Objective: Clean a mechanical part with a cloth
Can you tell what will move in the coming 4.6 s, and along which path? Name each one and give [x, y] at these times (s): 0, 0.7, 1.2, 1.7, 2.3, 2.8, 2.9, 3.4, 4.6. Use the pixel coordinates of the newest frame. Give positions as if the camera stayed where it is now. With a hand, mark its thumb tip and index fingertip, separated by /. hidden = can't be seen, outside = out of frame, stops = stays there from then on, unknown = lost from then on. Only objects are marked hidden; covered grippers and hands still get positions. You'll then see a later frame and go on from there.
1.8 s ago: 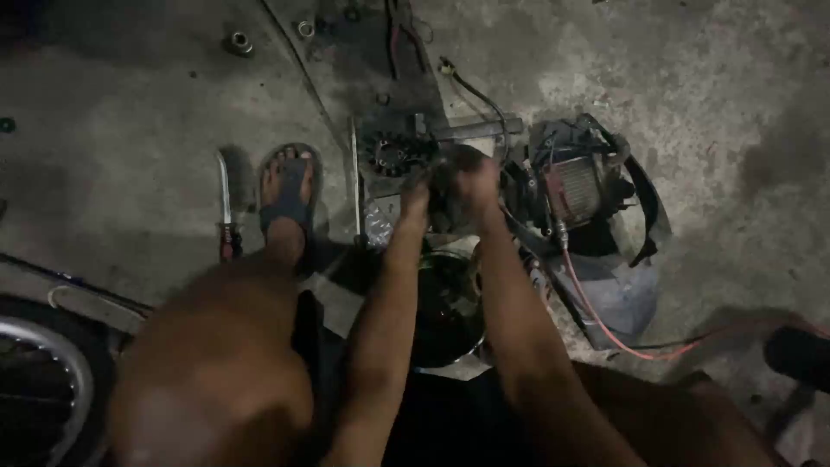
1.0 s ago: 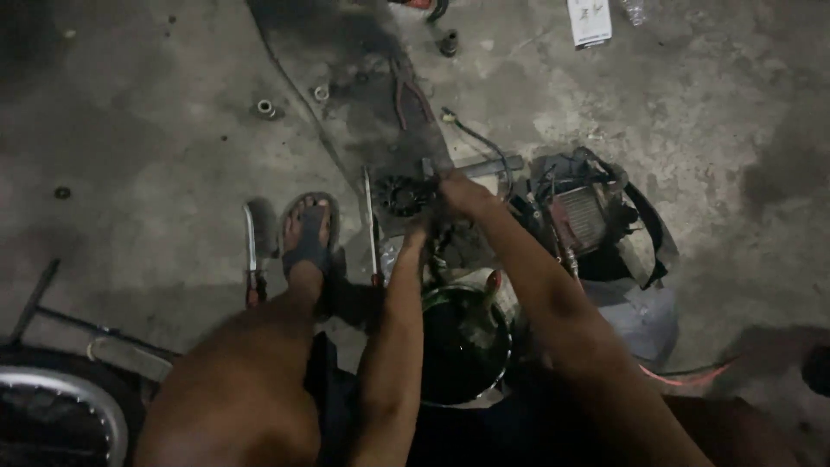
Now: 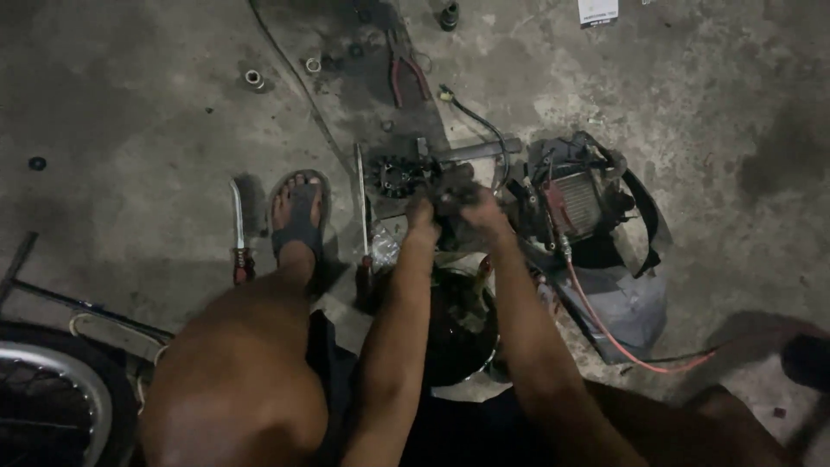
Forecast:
small dark metal part: [424, 195] hidden hidden hidden [422, 208] [421, 211] [424, 212] [429, 206] [422, 213]
left hand: [434, 185]/[437, 190] [436, 211]/[436, 220] [445, 205]/[449, 218] [457, 215]/[459, 212] [437, 203]/[433, 199] [427, 212]/[429, 216] [430, 207]/[433, 212] [427, 203]/[429, 199] [425, 207]/[423, 203]
right hand: [446, 202]/[464, 182] [455, 201]/[457, 198] [457, 188]/[460, 188] [505, 164]/[510, 173] [496, 195]/[501, 199] [465, 198]/[464, 203] [464, 195]/[464, 201] [455, 196]/[455, 196] [451, 190]/[453, 189]

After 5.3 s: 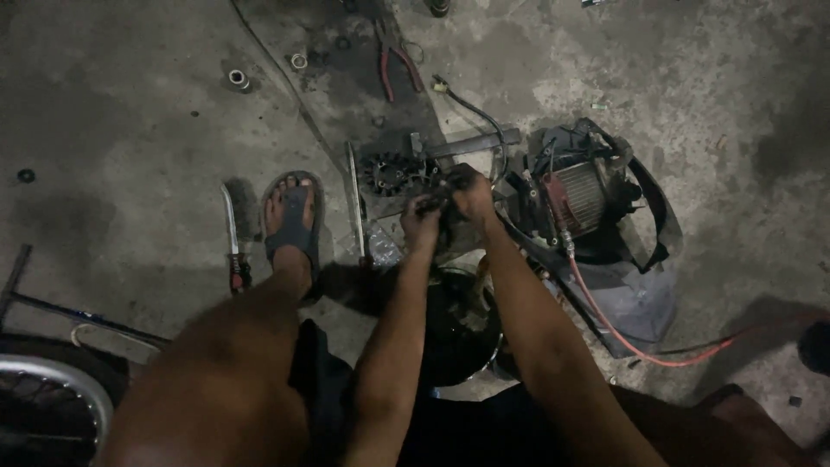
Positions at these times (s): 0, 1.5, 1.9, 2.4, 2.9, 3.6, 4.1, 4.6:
left hand: [442, 206]/[428, 198] [422, 198]/[425, 199] [420, 206]/[428, 212] [425, 202]/[426, 205] [428, 203]/[427, 206] [423, 198]/[423, 203] [425, 194]/[426, 200] [417, 194]/[414, 190]
right hand: [450, 186]/[451, 183] [441, 193]/[444, 198] [436, 193]/[440, 188] [431, 195]/[436, 187] [433, 190]/[439, 186] [442, 185]/[447, 187] [439, 176]/[450, 190] [446, 178]/[449, 182]

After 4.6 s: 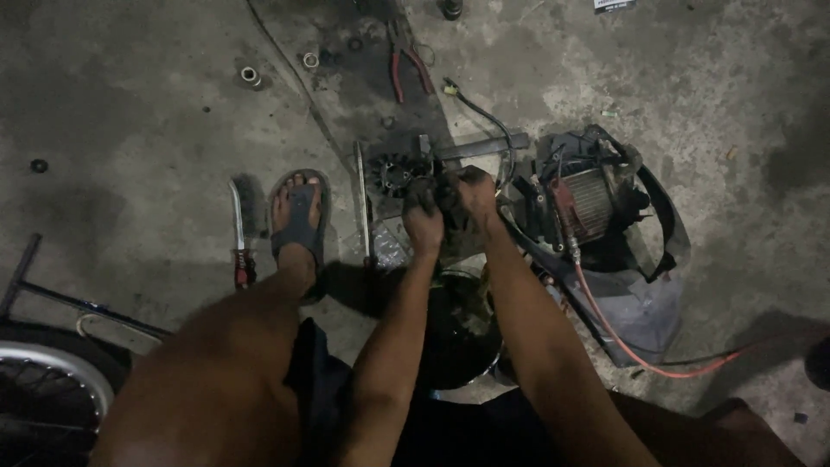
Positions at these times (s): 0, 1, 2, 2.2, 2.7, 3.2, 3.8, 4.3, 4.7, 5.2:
dark greasy cloth: [446, 200] [443, 205] [450, 206] [450, 207] [451, 200] [447, 212] [460, 228] [480, 206] [462, 206] [458, 198]
small dark metal part: hidden hidden [429, 199] [432, 196] [430, 203] [427, 210] [425, 217] [439, 214] [435, 215] [434, 225]
left hand: [427, 193]/[424, 189] [416, 208]/[423, 204] [435, 198]/[437, 202] [438, 193]/[440, 201] [433, 196]/[439, 210] [409, 203]/[414, 208] [428, 213]/[429, 220] [447, 211]/[442, 211] [441, 215]/[435, 209] [444, 219]/[441, 218]
right hand: [455, 179]/[459, 183] [454, 181]/[460, 184] [450, 183]/[455, 183] [451, 180]/[455, 183] [442, 176]/[452, 173] [452, 182]/[452, 183] [477, 210]/[481, 217] [508, 195]/[515, 201] [466, 181]/[474, 193] [472, 183]/[470, 191]

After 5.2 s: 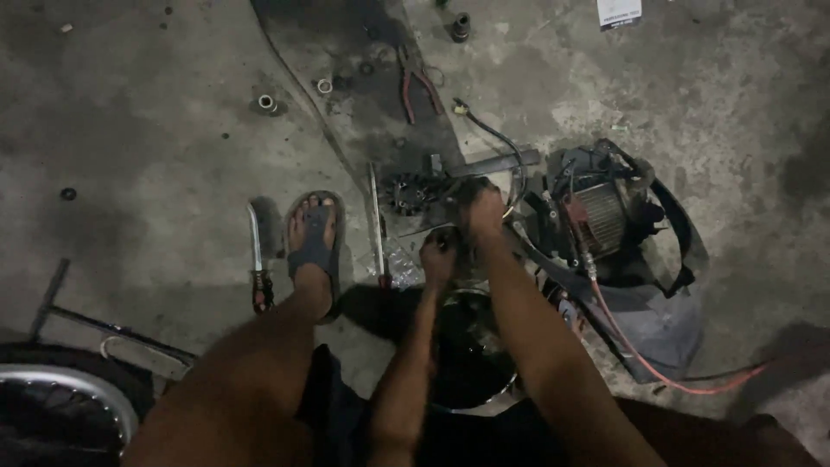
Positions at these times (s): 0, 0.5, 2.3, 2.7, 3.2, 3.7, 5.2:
dark greasy cloth: [466, 213] [468, 216] [489, 226] [472, 233] [471, 230] [481, 221] [475, 225]
small dark metal part: [442, 240] [443, 236] [438, 228] [441, 233] [440, 227] [441, 219] [439, 212]
left hand: [452, 234]/[449, 233] [450, 234]/[446, 229] [453, 220]/[454, 239] [447, 229]/[439, 221] [446, 228]/[444, 218] [448, 212]/[449, 211] [451, 207]/[445, 213]
right hand: [479, 198]/[477, 205] [465, 204]/[478, 199] [533, 216]/[534, 208] [477, 221]/[474, 213] [472, 212]/[470, 211] [512, 214]/[511, 210] [474, 209]/[479, 201]

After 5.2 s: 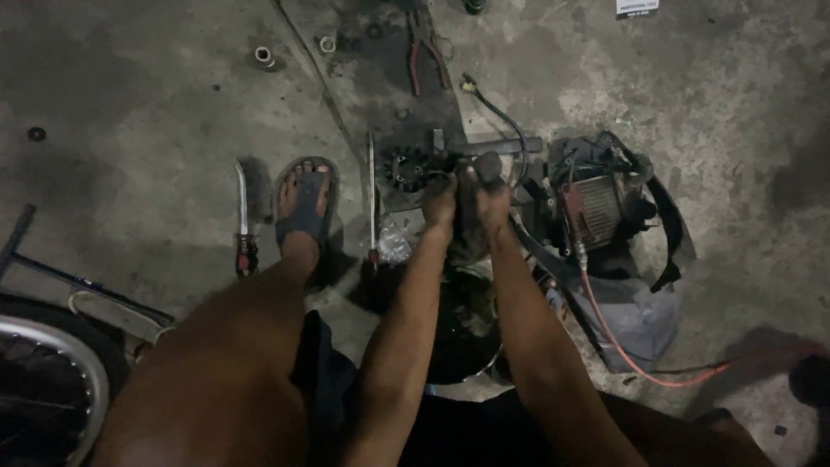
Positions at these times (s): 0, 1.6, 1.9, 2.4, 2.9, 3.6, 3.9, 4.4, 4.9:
small dark metal part: [441, 182] [439, 191] [438, 190] [434, 190] [434, 187] [432, 190] [439, 193] [445, 201] [439, 201]
left hand: [455, 176]/[447, 184] [450, 182]/[449, 171] [451, 187]/[441, 177] [445, 189]/[439, 176] [447, 184]/[431, 175] [445, 187]/[429, 177] [452, 194]/[437, 182] [457, 196]/[446, 187] [453, 200]/[439, 185]
right hand: [475, 184]/[479, 177] [489, 171]/[503, 173] [464, 167]/[484, 167] [465, 180]/[467, 181] [462, 181]/[463, 171] [477, 184]/[486, 174] [462, 185]/[469, 168] [471, 186]/[469, 184] [489, 196]/[500, 193]

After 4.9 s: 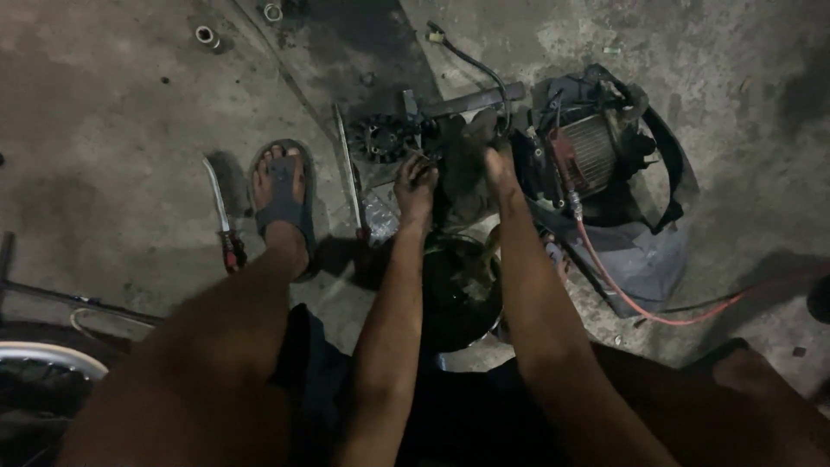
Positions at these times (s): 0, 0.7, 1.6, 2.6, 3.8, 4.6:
dark greasy cloth: [464, 166] [451, 169] [457, 177] [473, 169] [428, 186] [430, 175]
small dark metal part: [420, 171] [417, 170] [415, 171] [389, 165] [390, 159] [390, 149]
left hand: [434, 168]/[419, 154] [425, 168]/[422, 156] [419, 160]/[419, 158] [403, 177]/[388, 175] [408, 164]/[396, 163] [401, 154]/[389, 152]
right hand: [473, 157]/[485, 151] [451, 152]/[459, 152] [466, 160]/[475, 152] [531, 157]/[515, 172] [420, 143]/[426, 153] [442, 143]/[441, 148]

